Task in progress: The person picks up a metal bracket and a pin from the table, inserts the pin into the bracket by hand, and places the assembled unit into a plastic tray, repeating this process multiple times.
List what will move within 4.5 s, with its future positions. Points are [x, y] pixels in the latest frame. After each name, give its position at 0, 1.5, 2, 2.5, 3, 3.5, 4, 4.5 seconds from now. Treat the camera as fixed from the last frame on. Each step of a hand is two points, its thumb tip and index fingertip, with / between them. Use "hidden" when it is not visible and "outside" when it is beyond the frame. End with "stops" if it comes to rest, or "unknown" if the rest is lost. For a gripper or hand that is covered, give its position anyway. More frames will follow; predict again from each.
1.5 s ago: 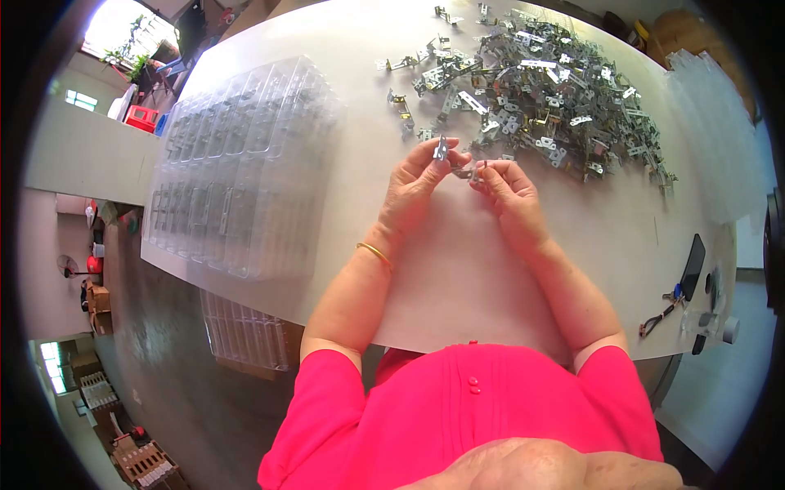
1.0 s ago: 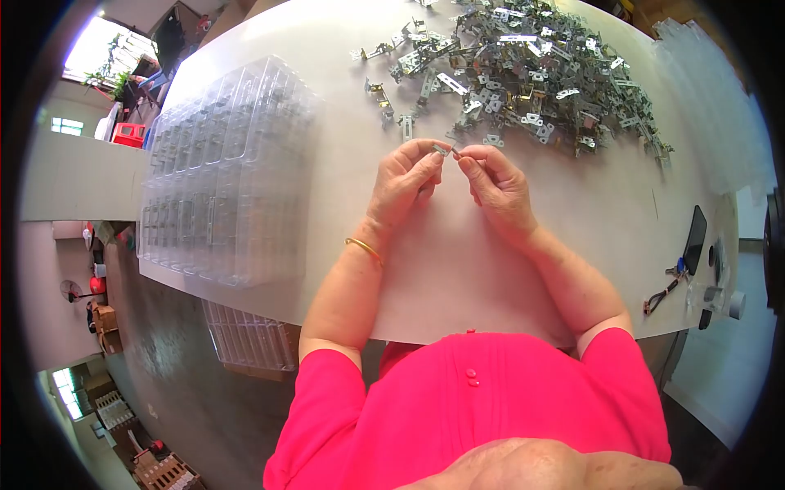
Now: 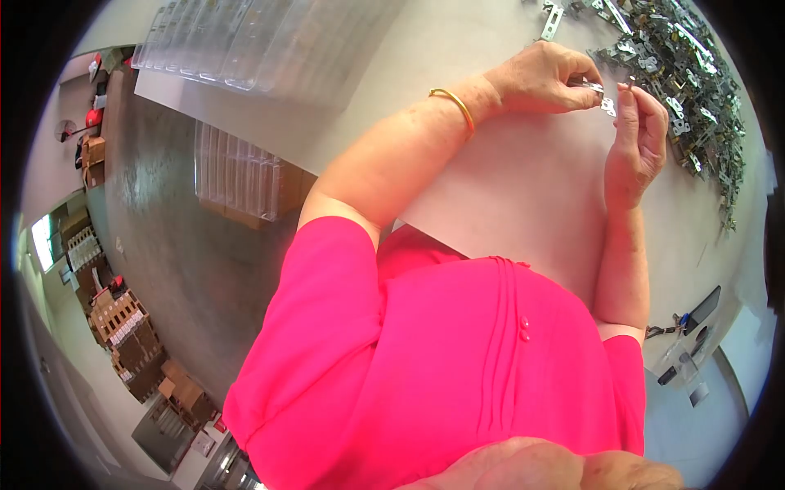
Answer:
small metal pin: [630, 83] [610, 78] [606, 82] [616, 79] [635, 83] [614, 77] [607, 79] [633, 85]
metal bracket: [596, 94] [601, 79] [589, 88] [594, 87] [612, 78] [610, 66] [603, 66] [614, 88]
left hand: [596, 99]/[595, 87] [600, 76]/[606, 74] [594, 102]/[616, 63] [595, 96]/[615, 59] [605, 91]/[617, 58] [601, 86]/[608, 38] [596, 87]/[607, 43] [603, 99]/[614, 80]
right hand: [622, 98]/[624, 87] [615, 94]/[615, 86] [610, 94]/[604, 84] [619, 94]/[615, 85] [636, 96]/[639, 88] [618, 99]/[622, 88] [616, 97]/[618, 91] [633, 97]/[628, 84]

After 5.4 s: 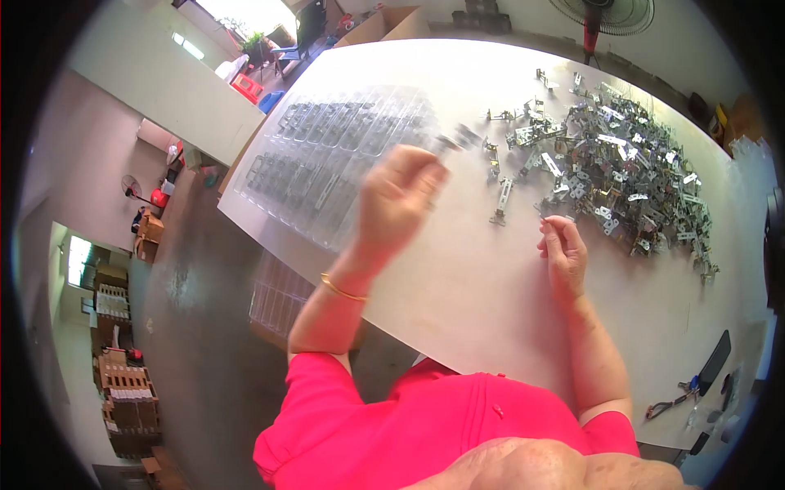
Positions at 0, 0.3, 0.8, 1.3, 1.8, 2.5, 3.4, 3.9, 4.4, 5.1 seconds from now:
small metal pin: [542, 220] [539, 219] [539, 219] [538, 219] [541, 217] [573, 234] [567, 252] [583, 251] [568, 249] [568, 254]
metal bracket: [451, 142] [354, 103] [365, 109] [372, 113] hidden hidden hidden hidden hidden hidden
metal bracket: [503, 198] [503, 198] [503, 198] [503, 198] [503, 198] [532, 227] [554, 247] [564, 271] [546, 245] [559, 255]
left hand: [439, 167]/[441, 165] [353, 109]/[349, 112] [367, 113]/[359, 117] [374, 118]/[363, 121] [512, 180]/[495, 171] [534, 215]/[540, 210] [543, 248]/[554, 238] [553, 269]/[566, 261] [541, 242]/[554, 239] [546, 259]/[559, 249]
right hand: [547, 227]/[544, 222] [543, 228]/[540, 224] [543, 228]/[541, 224] [543, 229]/[541, 225] [545, 228]/[542, 225] [575, 245]/[570, 241] [570, 263]/[574, 249] [580, 261]/[582, 256] [571, 263]/[570, 258] [574, 264]/[566, 256]

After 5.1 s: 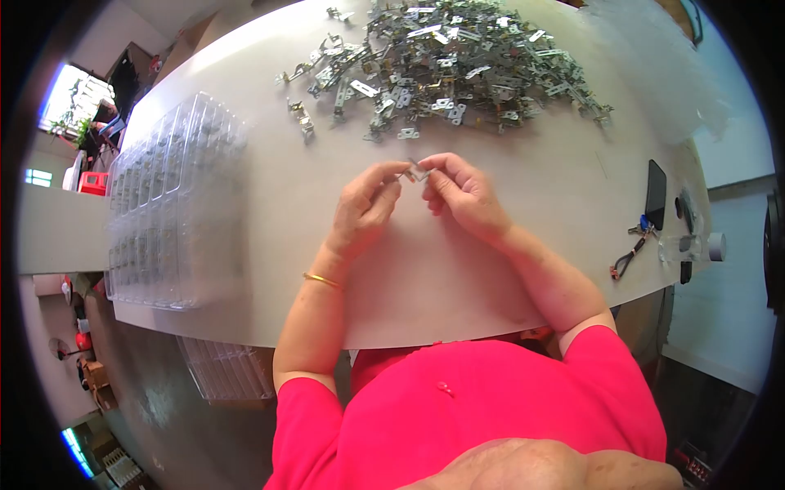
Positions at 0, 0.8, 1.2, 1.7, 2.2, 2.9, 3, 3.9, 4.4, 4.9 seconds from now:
metal bracket: [410, 174] [404, 183] [398, 182] [379, 169] [397, 172] [413, 188] [420, 188] [398, 174] [418, 189] [407, 184]
left hand: [396, 187]/[406, 168] [398, 185]/[398, 184] [373, 165]/[399, 167] [373, 166]/[392, 171] [391, 171]/[398, 185] [411, 191]/[406, 190] [413, 191]/[408, 194] [390, 173]/[398, 189] [412, 196]/[403, 199] [409, 191]/[404, 185]
right hand: [432, 174]/[420, 171] [435, 181]/[434, 182] [439, 170]/[434, 168] [431, 172]/[426, 171] [422, 182]/[420, 182] [423, 184]/[425, 177] [431, 172]/[433, 168] [425, 179]/[424, 177] stops

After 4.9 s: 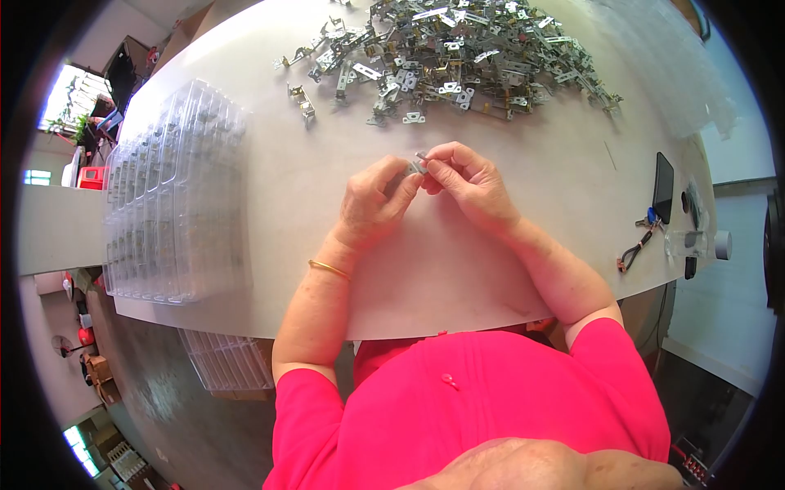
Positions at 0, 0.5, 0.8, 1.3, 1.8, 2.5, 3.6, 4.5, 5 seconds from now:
small metal pin: [422, 157] [439, 140] [422, 155] [422, 162] [439, 137] [448, 131] [423, 157] [420, 157] [428, 146]
metal bracket: [413, 170] [425, 168] [409, 154] [415, 155] [425, 169] [391, 148] [169, 228] hidden hidden
metal bracket: [302, 104] [302, 104] [302, 104] [302, 104] [302, 104] [302, 104] [302, 104] [298, 95] [368, 158]
left hand: [415, 177]/[411, 171] [414, 185]/[427, 170] [406, 172]/[406, 146] [416, 181]/[409, 146] [415, 191]/[424, 171] [394, 165]/[382, 157] [165, 240]/[162, 242] [313, 101]/[299, 105] [365, 143]/[374, 131]
right hand: [431, 166]/[425, 165] [448, 148]/[441, 143] [437, 167]/[435, 160] [433, 177]/[432, 171] [447, 147]/[441, 141] [454, 144]/[446, 139] [432, 163]/[426, 161] [431, 164]/[426, 163] [439, 159]/[434, 159]

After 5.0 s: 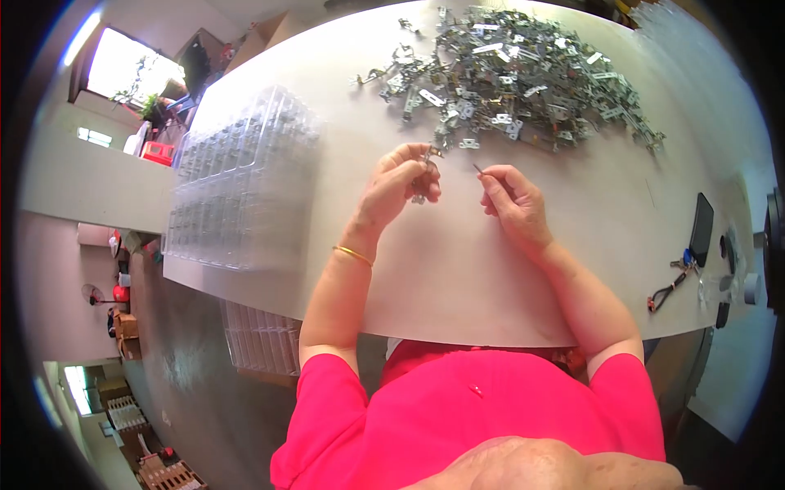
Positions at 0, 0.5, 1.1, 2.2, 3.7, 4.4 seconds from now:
small metal pin: [477, 169] [471, 176] [465, 182] [466, 174] [481, 170] [466, 178]
metal bracket: [424, 174] [454, 179] [451, 186] [450, 174] [449, 181] [443, 181]
left hand: [423, 160]/[432, 151] [449, 176]/[452, 176] [451, 191]/[447, 182] [438, 173]/[447, 176] [429, 174]/[444, 171] [441, 178]/[450, 187]
right hand: [486, 181]/[482, 181] [480, 186]/[476, 184] [473, 193]/[467, 183] [475, 186]/[470, 181] [489, 176]/[483, 175] [475, 190]/[470, 186]

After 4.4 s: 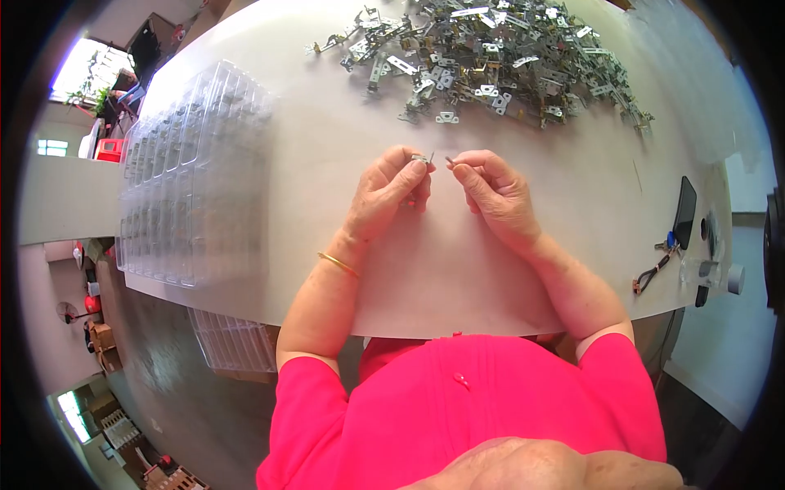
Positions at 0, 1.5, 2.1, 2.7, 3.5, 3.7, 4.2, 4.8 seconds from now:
small metal pin: [449, 160] [452, 158] [445, 164] [449, 171] [470, 146] [449, 158] [445, 170] [469, 150]
metal bracket: [422, 164] [421, 166] [438, 173] [440, 196] [452, 169] [434, 154] [438, 162] [453, 173]
left hand: [420, 162]/[429, 171] [420, 163]/[427, 175] [437, 178]/[436, 184] [451, 204]/[433, 204] [435, 189]/[449, 171] [431, 178]/[434, 146] [438, 188]/[438, 149] [444, 198]/[448, 177]
right hand: [460, 175]/[453, 170] [461, 169]/[457, 166] [458, 173]/[452, 168] [458, 175]/[451, 166] [475, 158]/[470, 150] [464, 169]/[460, 159] [457, 179]/[456, 173] [474, 158]/[467, 150]

